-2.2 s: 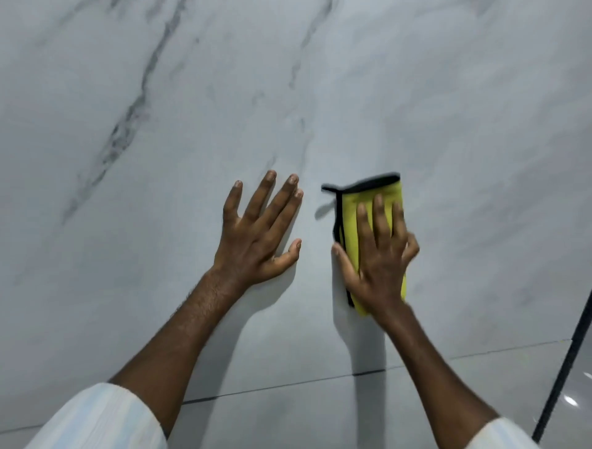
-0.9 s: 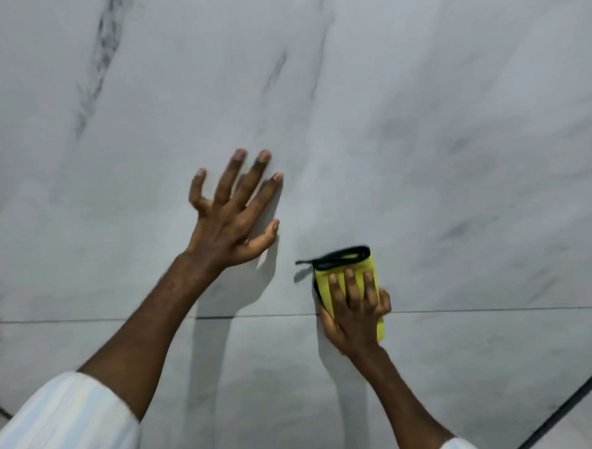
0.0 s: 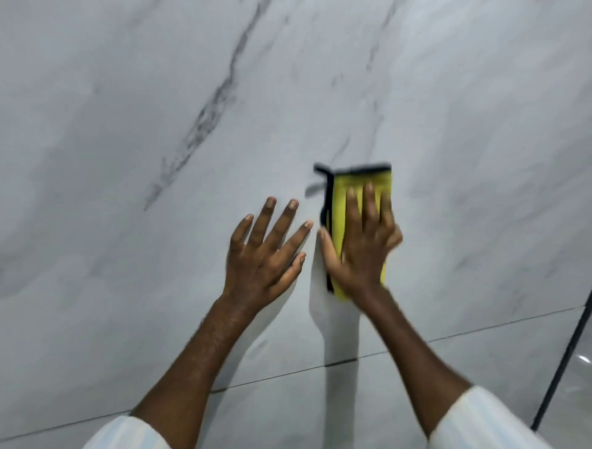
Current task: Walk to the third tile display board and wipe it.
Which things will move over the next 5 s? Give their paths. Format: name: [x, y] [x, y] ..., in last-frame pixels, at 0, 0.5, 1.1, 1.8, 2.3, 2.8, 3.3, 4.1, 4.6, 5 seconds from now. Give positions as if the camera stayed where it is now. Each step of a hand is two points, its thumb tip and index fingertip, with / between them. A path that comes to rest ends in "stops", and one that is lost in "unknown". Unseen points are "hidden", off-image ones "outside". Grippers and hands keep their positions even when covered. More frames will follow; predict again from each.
yellow cloth with black trim: [358, 231] [360, 140] outside outside [295, 36] outside [269, 221] [254, 327] [224, 287] [224, 337]
left hand: [295, 246]/[301, 213] [250, 103]/[239, 35] [245, 51]/outside [236, 33]/outside [185, 114]/[163, 47] [187, 117]/[170, 54] [170, 176]/[156, 118] [169, 272]/[155, 220] [164, 306]/[154, 263] [99, 303]/[80, 256]
right hand: [322, 227]/[351, 190] [321, 127]/[348, 72] outside outside [253, 59]/outside outside [239, 224]/[253, 180] [226, 319]/[237, 284] [197, 292]/[209, 258] [197, 341]/[206, 307]

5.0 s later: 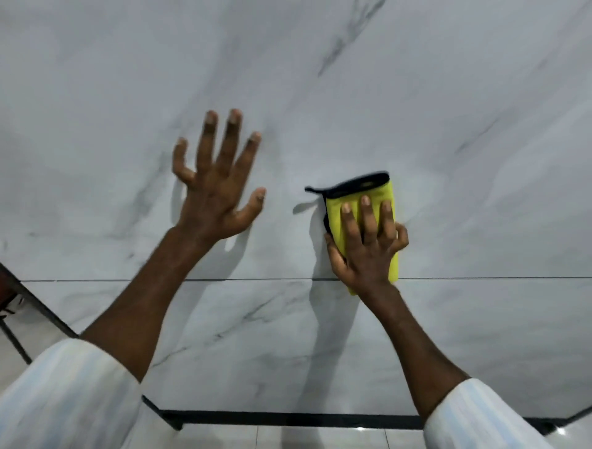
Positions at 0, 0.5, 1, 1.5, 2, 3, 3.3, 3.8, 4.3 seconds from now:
yellow cloth with black trim: [362, 231] [342, 233] outside outside outside outside outside outside [257, 168]
left hand: [259, 179]/[247, 128] [244, 175]/[237, 128] [238, 159]/[235, 109] outside outside outside outside outside [153, 89]/[116, 6]
right hand: [330, 232]/[349, 199] [312, 229]/[337, 200] outside outside outside unknown

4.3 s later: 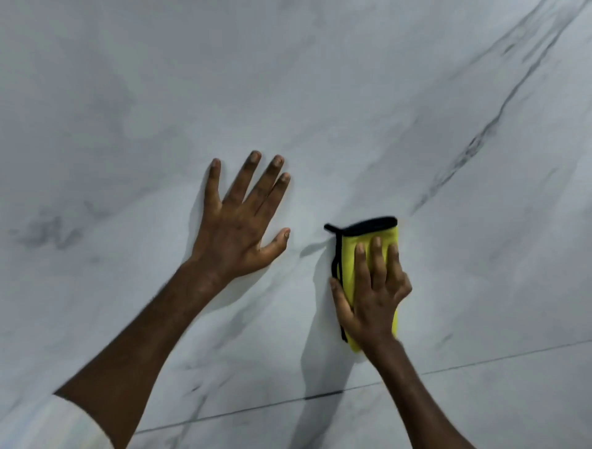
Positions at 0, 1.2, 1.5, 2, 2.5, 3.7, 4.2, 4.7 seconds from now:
yellow cloth with black trim: [367, 281] [338, 237] [313, 362] [296, 250] [272, 306] [238, 49] outside outside
left hand: [282, 222]/[276, 169] [244, 279]/[233, 230] [231, 288]/[222, 240] [229, 289]/[222, 243] [187, 292]/[173, 243] [129, 67]/outside [115, 66]/outside [51, 48]/outside
right hand: [336, 273]/[361, 241] [302, 244]/[329, 209] [283, 360]/[300, 328] [265, 254]/[295, 224] [239, 303]/[265, 270] [190, 38]/outside outside outside

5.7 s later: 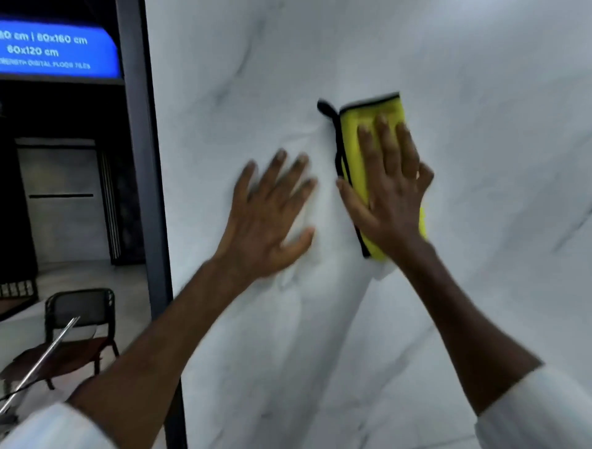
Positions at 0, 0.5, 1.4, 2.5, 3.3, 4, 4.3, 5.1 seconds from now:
yellow cloth with black trim: [380, 176] [378, 230] [360, 399] [304, 370] [306, 78] outside [275, 81] [216, 24]
left hand: [305, 220]/[301, 172] [297, 292]/[291, 244] [277, 356]/[270, 312] [235, 318]/[230, 270] [220, 164]/[207, 108] [205, 156]/[183, 100] [153, 152]/[155, 149] [146, 160]/[172, 173]
right hand: [346, 175]/[373, 128] [344, 231]/[371, 193] [322, 397]/[349, 365] [273, 342]/[303, 310] [262, 64]/[294, 11] outside [234, 64]/[255, 8] [166, 15]/outside

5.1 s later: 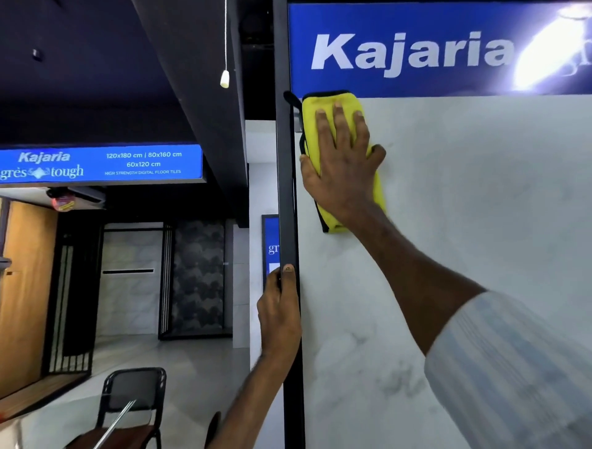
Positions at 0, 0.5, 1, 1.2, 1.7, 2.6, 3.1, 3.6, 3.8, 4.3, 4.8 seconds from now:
yellow cloth with black trim: [341, 161] [335, 188] [377, 375] [373, 346] [352, 423] outside outside outside outside outside outside
left hand: [286, 264]/[299, 273] [287, 264]/[302, 272] [285, 303]/[286, 293] [286, 379]/[288, 367] [288, 393]/[299, 384] [285, 397]/[287, 383] [287, 400]/[287, 382] outside outside outside outside
right hand: [308, 160]/[327, 122] [300, 187]/[315, 147] [341, 364]/[359, 321] [335, 327]/[356, 287] [315, 418]/[331, 371] outside outside outside outside outside outside

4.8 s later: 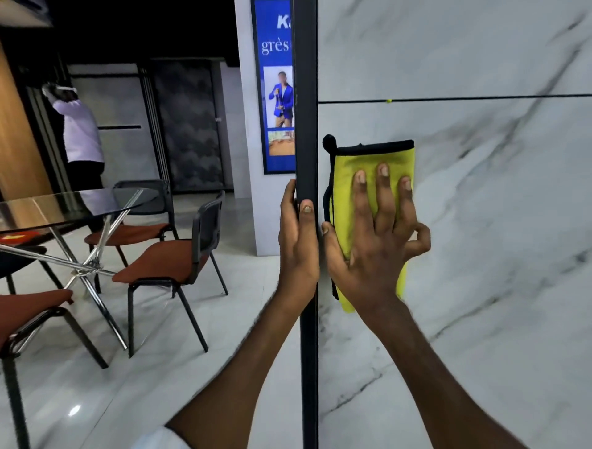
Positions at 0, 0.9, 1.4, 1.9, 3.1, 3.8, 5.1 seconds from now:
yellow cloth with black trim: [370, 222] [371, 289] [357, 299] [376, 351] outside [393, 440] [421, 198]
left hand: [305, 201]/[292, 179] [304, 246]/[298, 227] [305, 242]/[302, 231] [304, 316]/[306, 299] [339, 372]/[341, 345] [346, 375]/[343, 346] [371, 255]/[362, 208]
right hand: [334, 220]/[366, 178] [339, 280]/[363, 244] [325, 307]/[344, 274] [342, 345]/[370, 318] outside [362, 431]/[375, 403] [381, 204]/[399, 146]

